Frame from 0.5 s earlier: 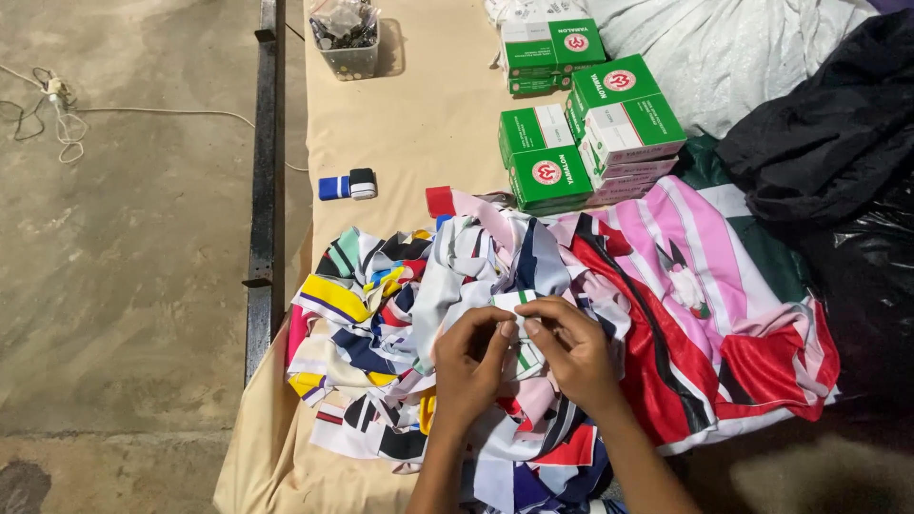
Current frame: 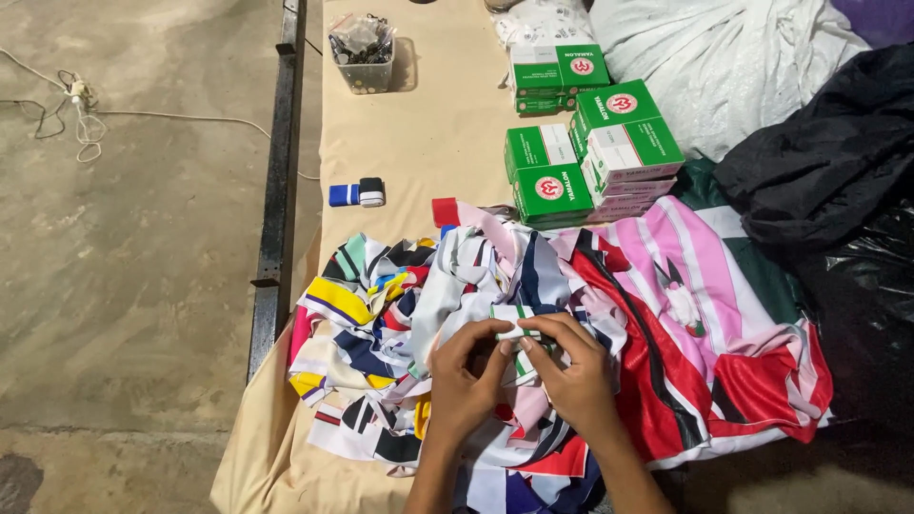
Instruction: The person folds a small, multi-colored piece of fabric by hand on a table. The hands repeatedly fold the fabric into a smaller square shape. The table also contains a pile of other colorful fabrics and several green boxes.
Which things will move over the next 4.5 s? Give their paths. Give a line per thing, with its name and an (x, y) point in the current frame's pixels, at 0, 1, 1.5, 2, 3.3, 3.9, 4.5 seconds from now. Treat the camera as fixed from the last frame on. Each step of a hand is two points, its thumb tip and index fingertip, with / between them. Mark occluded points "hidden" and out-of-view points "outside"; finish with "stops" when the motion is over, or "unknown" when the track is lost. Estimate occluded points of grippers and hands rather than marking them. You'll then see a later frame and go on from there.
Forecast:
white fabric strip with green stripes: (516, 340) (536, 359) (525, 360) (518, 356) (516, 352) (516, 366) (517, 362)
left hand: (507, 341)/(511, 329) (540, 379)/(517, 310) (521, 371)/(518, 327) (504, 366)/(501, 356) (511, 374)/(512, 348) (511, 378)/(515, 364) (510, 371)/(509, 356)
right hand: (525, 338)/(521, 326) (545, 353)/(543, 341) (535, 360)/(529, 348) (521, 375)/(524, 328) (526, 374)/(521, 354) (533, 376)/(526, 362) (527, 378)/(529, 332)

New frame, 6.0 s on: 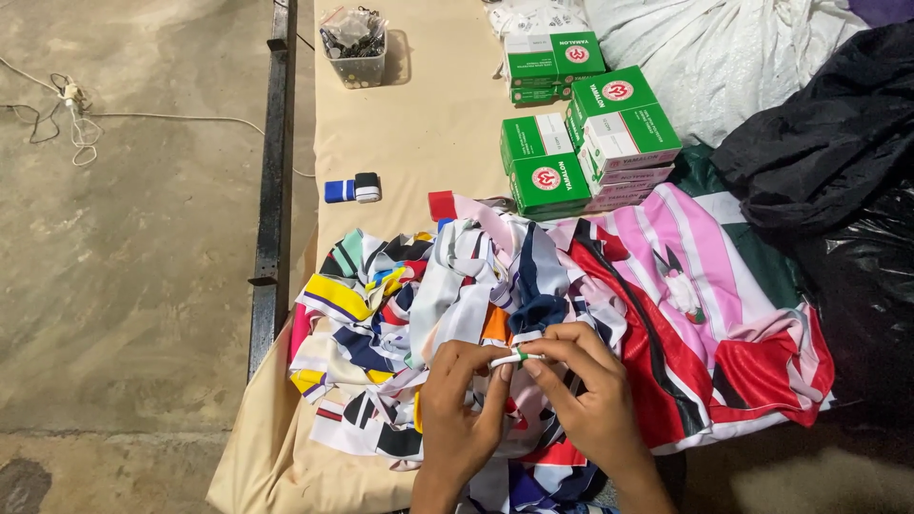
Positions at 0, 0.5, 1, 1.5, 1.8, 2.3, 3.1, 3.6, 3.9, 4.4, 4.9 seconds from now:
white fabric strip with green stripes: (516, 356) (515, 363) (506, 353) (496, 356) (508, 353) (508, 355) (520, 368) stops
left hand: (507, 363)/(512, 355) (503, 356)/(506, 353) (503, 353)/(499, 352) (497, 354)/(495, 349) (495, 361)/(486, 326) (505, 375)/(508, 355) (507, 366)/(511, 368) (511, 366)/(511, 362) (512, 366)/(517, 361) (525, 377)/(522, 368) (509, 372)/(518, 361)
right hand: (530, 364)/(523, 348) (529, 358)/(521, 323) (523, 362)/(517, 328) (516, 370)/(510, 330) (532, 361)/(515, 352) (527, 369)/(511, 354) (534, 370)/(521, 352) (528, 370)/(517, 355) (527, 371)/(513, 356) (531, 366)/(525, 359) (528, 368)/(519, 350)

